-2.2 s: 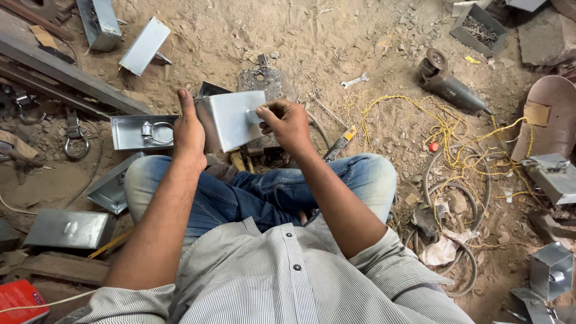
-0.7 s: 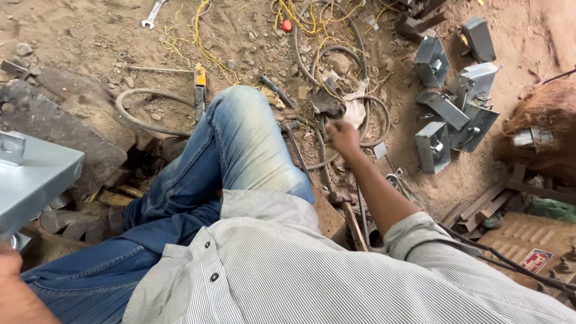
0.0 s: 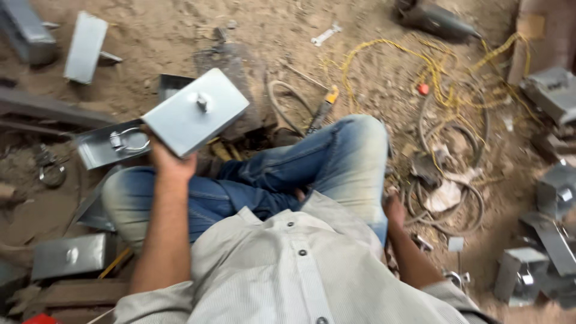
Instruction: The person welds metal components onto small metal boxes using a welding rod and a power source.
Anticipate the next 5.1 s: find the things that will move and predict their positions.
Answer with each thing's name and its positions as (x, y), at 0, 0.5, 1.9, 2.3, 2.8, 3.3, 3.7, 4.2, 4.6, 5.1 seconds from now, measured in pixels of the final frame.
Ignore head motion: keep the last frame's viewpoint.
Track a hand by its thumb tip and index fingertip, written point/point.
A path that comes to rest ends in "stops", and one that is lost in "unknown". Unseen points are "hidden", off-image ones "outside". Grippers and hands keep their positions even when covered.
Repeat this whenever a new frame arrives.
galvanized metal box with a lug: (195, 112) (206, 119) (203, 116) (206, 117) (211, 113) (200, 104) (202, 105) (200, 104) (195, 101) (206, 95)
hammer: (392, 200) (430, 158) (113, 129) (128, 132) (280, 86) (405, 210) (399, 226) hidden hidden hidden
yellow and black welding electrode holder with rod: (323, 110) (323, 110) (323, 110) (323, 110) (323, 110) (323, 110) (323, 110) (323, 109) (334, 83) (432, 36)
left hand: (142, 127)/(169, 112) (149, 136)/(172, 119) (153, 135)/(182, 125) (153, 138)/(180, 123) (154, 133)/(178, 124) (141, 123)/(157, 112) (145, 113)/(168, 103) (132, 112)/(158, 106) (124, 102)/(162, 103) (152, 80)/(187, 97)
right hand: (380, 200)/(384, 198) (440, 175)/(432, 188) (213, 138)/(210, 130) (214, 134)/(225, 136) (336, 104)/(338, 110) (403, 215)/(409, 219) (412, 103)/(414, 99) (307, 93)/(313, 102) (322, 84)/(326, 88) (417, 48)/(428, 40)

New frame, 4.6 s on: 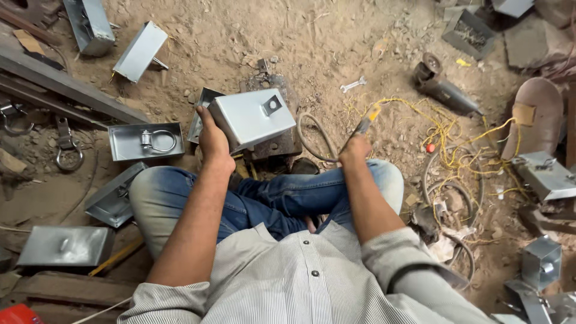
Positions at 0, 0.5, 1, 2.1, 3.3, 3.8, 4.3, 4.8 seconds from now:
galvanized metal box with a lug: (252, 118) (267, 114) (262, 114) (259, 111) (259, 112) (261, 110) (259, 116) (250, 116)
yellow and black welding electrode holder with rod: (364, 125) (471, 101) (458, 135) (327, 167) (329, 164) (335, 169) (340, 175) (345, 195)
left hand: (197, 107)/(220, 114) (229, 93)/(246, 113) (226, 92)/(241, 119) (221, 94)/(241, 124) (223, 92)/(241, 122) (223, 92)/(240, 123) (223, 96)/(242, 109) (307, 79)/(313, 98)
right hand: (354, 124)/(356, 127) (460, 109)/(468, 105) (437, 147)/(450, 128) (308, 187)/(320, 163) (308, 185)/(321, 161) (313, 187)/(327, 163) (321, 190)/(338, 166) (337, 214)/(355, 179)

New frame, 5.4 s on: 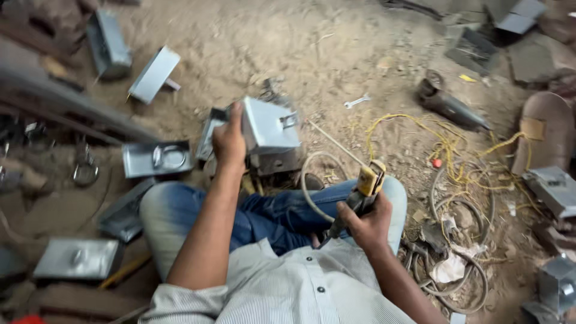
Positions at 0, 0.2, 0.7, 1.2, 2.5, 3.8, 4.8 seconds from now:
yellow and black welding electrode holder with rod: (363, 192) (349, 185) (328, 176) (326, 173) (333, 178) (327, 178) (343, 186)
right hand: (340, 204)/(355, 192) (327, 199)/(342, 183) (309, 191)/(322, 175) (308, 191)/(320, 164) (313, 193)/(326, 170) (311, 195)/(324, 175) (322, 198)/(337, 188)

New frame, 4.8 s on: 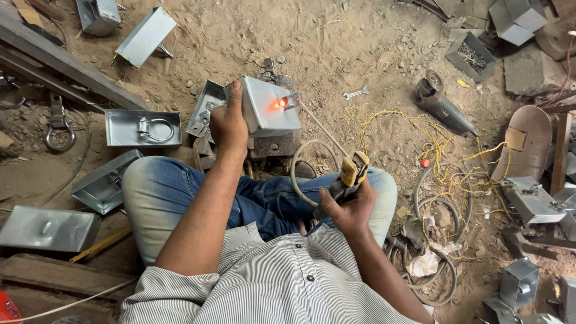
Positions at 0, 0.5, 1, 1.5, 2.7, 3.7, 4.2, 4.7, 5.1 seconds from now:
galvanized metal box with a lug: (269, 106) (242, 117) (245, 127) stops
yellow and black welding electrode holder with rod: (347, 180) (358, 179) (322, 176) (296, 169) (293, 174) (311, 168) (301, 168) (300, 168) (326, 168)
left hand: (236, 86)/(243, 121) (188, 116)/(213, 114) (206, 127)/(224, 132) (216, 140)/(226, 144) (217, 144)/(226, 145) (215, 143)/(225, 143) (214, 139)/(225, 142) (213, 141)/(223, 142) (209, 139)/(221, 140)
right hand: (324, 191)/(340, 182) (334, 190)/(350, 179) (302, 191)/(315, 181) (278, 184)/(293, 174) (278, 191)/(289, 176) (295, 182)/(306, 170) (284, 184)/(294, 173) (284, 185)/(294, 174) (307, 178)/(313, 172)

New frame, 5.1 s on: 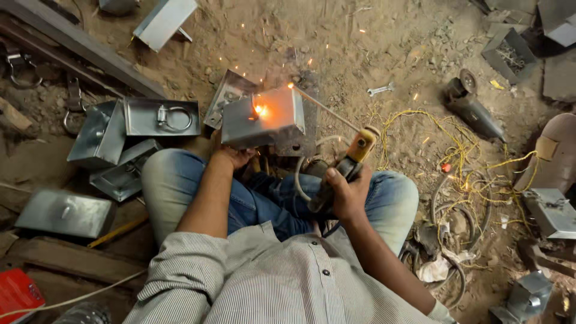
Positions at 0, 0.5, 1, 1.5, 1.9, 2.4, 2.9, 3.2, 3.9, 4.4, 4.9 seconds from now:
galvanized metal box with a lug: (262, 118) (278, 108) (281, 106) (281, 107) (280, 107) (281, 107) (280, 111) (279, 111) (279, 108) (278, 109) (289, 104)
yellow and black welding electrode holder with rod: (350, 162) (357, 174) (340, 160) (335, 157) (338, 160) (334, 159) (332, 159) (348, 165) (333, 158) (354, 161) (375, 179)
left hand: (227, 125)/(239, 128) (229, 119)/(253, 115) (234, 120)/(257, 119) (234, 120)/(259, 118) (232, 121)/(258, 115) (233, 122)/(257, 118) (240, 123)/(255, 116) (236, 120)/(255, 115) (235, 122)/(258, 118) (233, 124)/(257, 122) (239, 96)/(259, 97)
right hand: (330, 171)/(335, 165) (333, 183)/(350, 174) (318, 171)/(333, 161) (314, 170)/(329, 163) (314, 172)/(329, 161) (310, 170)/(327, 162) (309, 172)/(324, 158) (317, 170)/(334, 163) (309, 169)/(325, 155) (325, 167)/(343, 159) (347, 183)/(364, 178)

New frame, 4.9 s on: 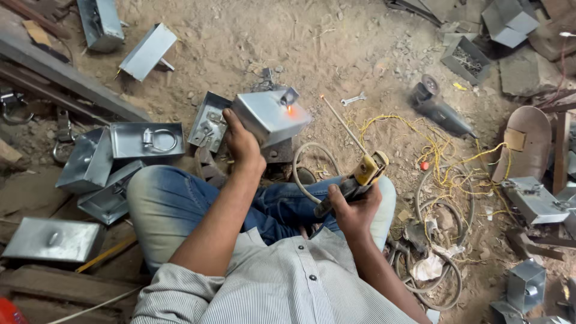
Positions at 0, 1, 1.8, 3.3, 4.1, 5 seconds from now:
galvanized metal box with a lug: (272, 115) (266, 97) stops
yellow and black welding electrode holder with rod: (360, 181) (324, 156) (322, 156) (327, 162) (317, 162) (332, 157)
left hand: (222, 112)/(243, 111) (248, 114)/(242, 123) (245, 114)/(243, 122) (241, 128)/(241, 127) (243, 127)/(241, 128) (248, 116)/(244, 126)
right hand: (333, 187)/(349, 181) (303, 170)/(320, 164) (302, 169)/(318, 160) (306, 175)/(321, 165) (298, 173)/(314, 162) (312, 167)/(326, 161)

